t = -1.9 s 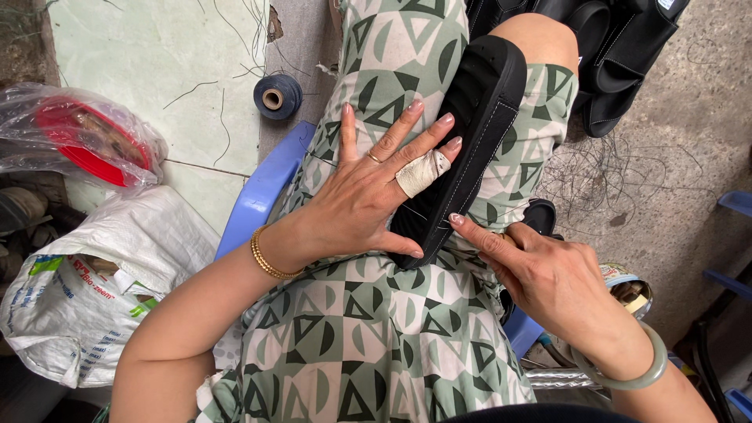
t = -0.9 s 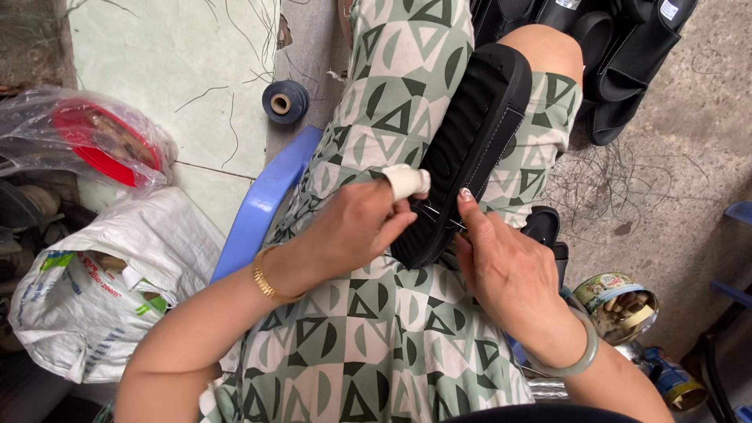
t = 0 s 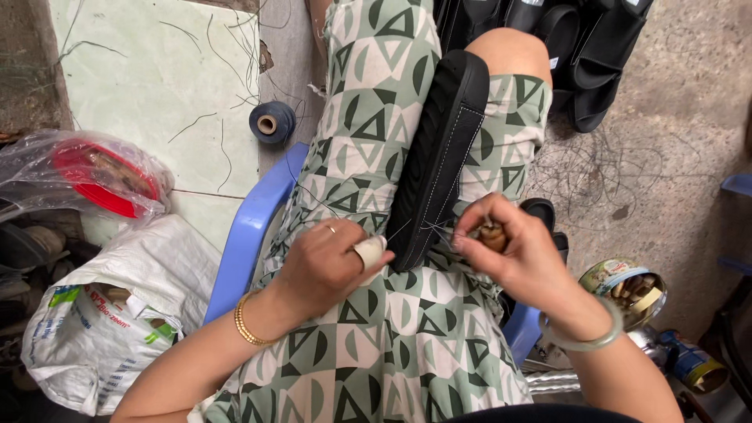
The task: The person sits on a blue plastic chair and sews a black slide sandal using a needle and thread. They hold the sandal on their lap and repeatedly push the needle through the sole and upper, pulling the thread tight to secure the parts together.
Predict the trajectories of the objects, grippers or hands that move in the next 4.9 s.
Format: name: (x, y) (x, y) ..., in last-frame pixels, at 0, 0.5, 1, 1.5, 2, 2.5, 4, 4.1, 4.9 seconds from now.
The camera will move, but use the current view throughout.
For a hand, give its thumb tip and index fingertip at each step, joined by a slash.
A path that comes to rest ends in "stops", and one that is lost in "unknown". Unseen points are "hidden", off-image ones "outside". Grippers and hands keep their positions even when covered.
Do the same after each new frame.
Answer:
wooden-handled sewing awl: (491, 236) (732, 195) (626, 221) (515, 249) (493, 238) (474, 229) (464, 222) (460, 222) (500, 223)
thin sewing thread: (432, 227) (402, 221) (407, 219) (415, 210) (400, 209) (400, 209) (417, 207) (418, 211) (436, 217)
left hand: (395, 256)/(352, 262) (297, 167)/(293, 159) (315, 120)/(324, 143) outside/(310, 19) (351, 186)/(347, 106) (407, 264)/(428, 145) (406, 218)/(401, 196) (409, 224)/(414, 189) (345, 198)/(338, 195)
right hand: (463, 239)/(468, 239) (690, 181)/(690, 181) (665, 185)/(692, 158) (542, 232)/(545, 256) (489, 259)/(472, 213) (465, 248)/(442, 209) (463, 230)/(454, 189) (460, 228)/(452, 188) (473, 236)/(478, 214)

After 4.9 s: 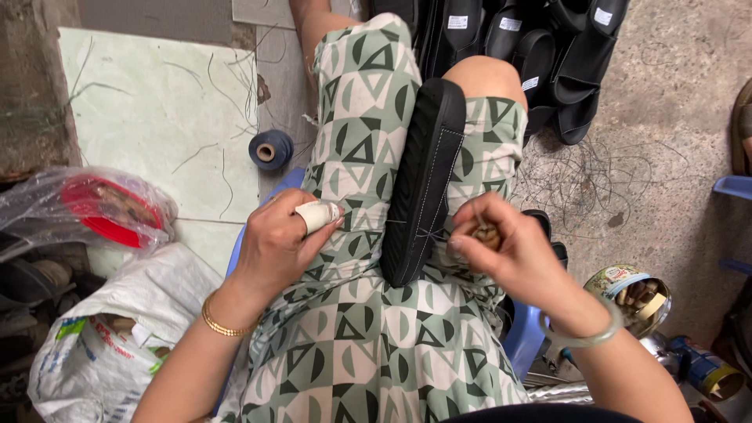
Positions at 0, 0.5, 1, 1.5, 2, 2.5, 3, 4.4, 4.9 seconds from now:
wooden-handled sewing awl: (484, 235) (447, 244) (465, 255) (486, 268) (468, 236) (466, 232) (462, 231) (439, 228) (442, 231)
thin sewing thread: (423, 231) (402, 224) (414, 228) (403, 221) (385, 218) (385, 218) (385, 218) hidden (394, 215)
left hand: (338, 218)/(331, 216) (333, 211)/(323, 211) (270, 170)/(288, 163) (245, 41)/(247, 59) (380, 247)/(382, 152) (398, 274)/(408, 159) (405, 273)/(419, 159) (408, 268)/(412, 163) (388, 226)/(379, 225)
right hand: (460, 249)/(463, 227) (451, 243)/(450, 245) unknown

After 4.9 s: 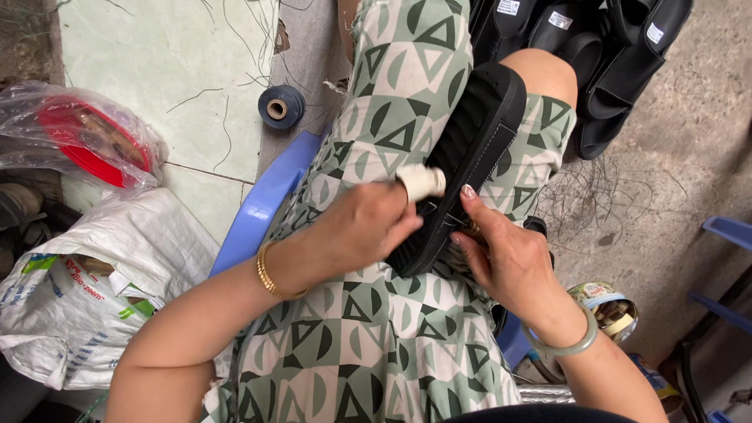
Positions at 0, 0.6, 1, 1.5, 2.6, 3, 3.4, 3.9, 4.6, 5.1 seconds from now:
black slide sandal: (463, 165) (477, 157) (469, 171) (465, 178) (464, 166) (460, 164) (462, 165) (464, 161) (458, 172) (460, 175)
wooden-handled sewing awl: (474, 228) (546, 259) (510, 239) hidden (540, 237) (482, 243) (485, 243) (475, 228) (454, 235) (551, 272)
thin sewing thread: (430, 206) (466, 225) (459, 225) (484, 259) (445, 230) (411, 214) (411, 214) (415, 213) (419, 210) (424, 218)
left hand: (420, 216)/(409, 212) (445, 257)/(408, 228) (453, 279)/(428, 174) (432, 244)/(424, 197) outside/(310, 3) (411, 254)/(452, 150) (411, 253)/(460, 152) (414, 253)/(470, 151) (407, 218)/(396, 209) (409, 233)/(398, 200)
right hand: (453, 232)/(458, 185) (556, 305)/(543, 259) (483, 240)/(485, 233) (717, 375)/(718, 359) (516, 237)/(531, 220) (474, 255)/(454, 221) (475, 257)/(455, 220) (458, 236)/(453, 215) (457, 242)/(457, 204) (555, 292)/(553, 251)

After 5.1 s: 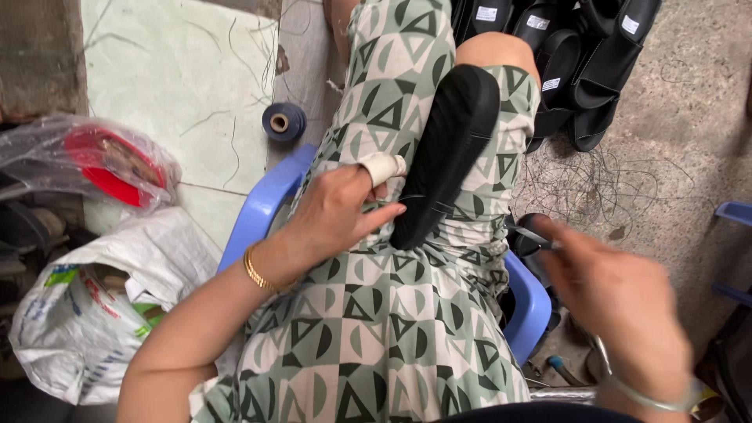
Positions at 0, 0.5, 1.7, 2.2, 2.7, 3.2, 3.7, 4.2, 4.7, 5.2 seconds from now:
wooden-handled sewing awl: (543, 241) (464, 220) (491, 219) (492, 218) (462, 207) (458, 206) (476, 213) (496, 220) (533, 268) (595, 226)
thin sewing thread: (417, 197) (427, 198) (416, 190) (416, 190) (422, 192) (430, 193) (414, 194) (442, 197) (435, 200) (434, 192)
left hand: (403, 210)/(391, 178) (365, 170)/(347, 172) (418, 236)/(448, 130) (419, 236)/(452, 133) (430, 231)/(461, 129) (413, 240)/(418, 225) (394, 210)/(392, 181) (368, 172)/(346, 173) (340, 75)/(348, 94) (297, 26)/(294, 34)
right hand: (550, 260)/(542, 220) (455, 226)/(462, 224) (477, 239)/(460, 197) (479, 238)/(457, 195) (457, 218)/(456, 191) (460, 220)/(457, 171) (542, 247)/(513, 189) (470, 215)/(461, 213) (571, 272)/(566, 274) (578, 214)/(594, 198)

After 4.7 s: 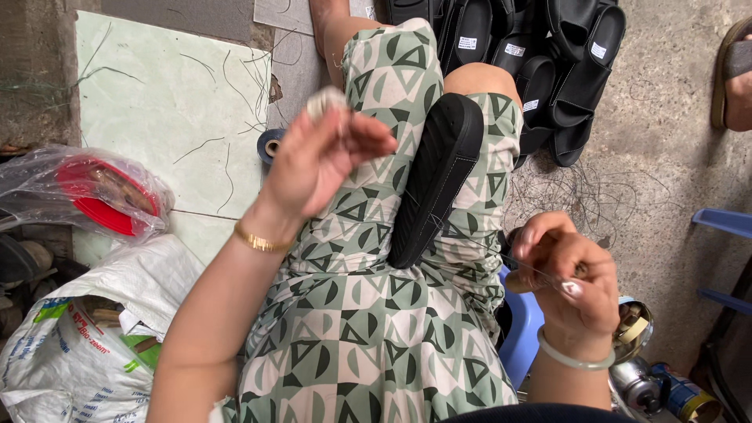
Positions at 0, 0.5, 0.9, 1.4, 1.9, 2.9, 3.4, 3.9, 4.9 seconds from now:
wooden-handled sewing awl: (526, 280) (580, 238) (483, 227) (490, 233) (451, 214) (493, 229) (499, 230) (553, 261) (481, 228)
thin sewing thread: (432, 219) (429, 210) (414, 202) (414, 202) (414, 203) (415, 204) (435, 214) (439, 208) (413, 199)
left hand: (341, 107)/(349, 124) (295, 61)/(292, 68) (414, 246)/(442, 148) (417, 248)/(447, 147) (419, 241)/(446, 142) (402, 214)/(404, 171) (361, 187)/(355, 184) (338, 92)/(344, 113) (423, 245)/(447, 144)
right hand: (562, 282)/(557, 284) (564, 226)/(577, 212) (474, 244)/(454, 208) (485, 242)/(456, 206) (447, 221)/(452, 176) (495, 241)/(471, 187) (461, 234)/(467, 218) (591, 239)/(584, 249) (473, 240)/(453, 202)

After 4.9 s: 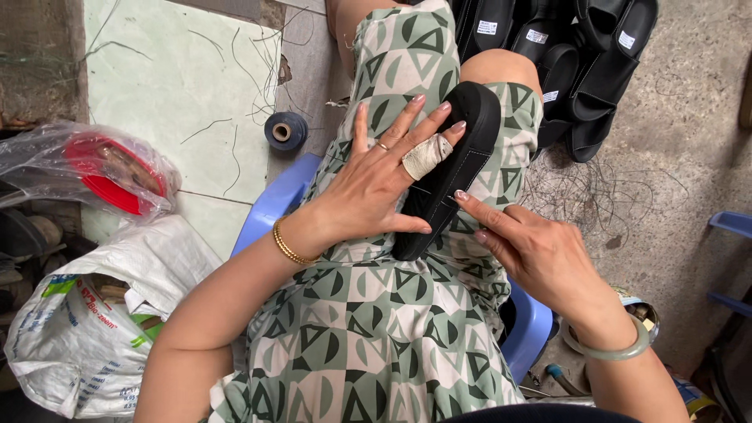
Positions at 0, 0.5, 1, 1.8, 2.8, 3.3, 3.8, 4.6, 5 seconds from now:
wooden-handled sewing awl: (491, 223) (482, 214) (481, 214) hidden (557, 251) (618, 218) (504, 215) (464, 195) (473, 202)
thin sewing thread: (423, 192) (423, 192) (423, 193) (432, 193) (450, 191) (438, 191) (427, 185) (436, 185) (442, 186)
left hand: (429, 238)/(460, 135) (430, 236)/(462, 133) (415, 192)/(410, 173) (404, 202)/(402, 169) (295, 4)/(317, 32) (275, 40)/(263, 27) (428, 234)/(466, 128) (441, 229)/(477, 128) (425, 260)/(425, 249)
right hand: (482, 235)/(463, 195) (475, 225)/(474, 168) (467, 225)/(489, 175) (586, 269)/(577, 216) (595, 235)/(587, 240) (603, 209)/(624, 194) (484, 230)/(468, 189) (463, 200)/(475, 159) (469, 211)/(478, 161)

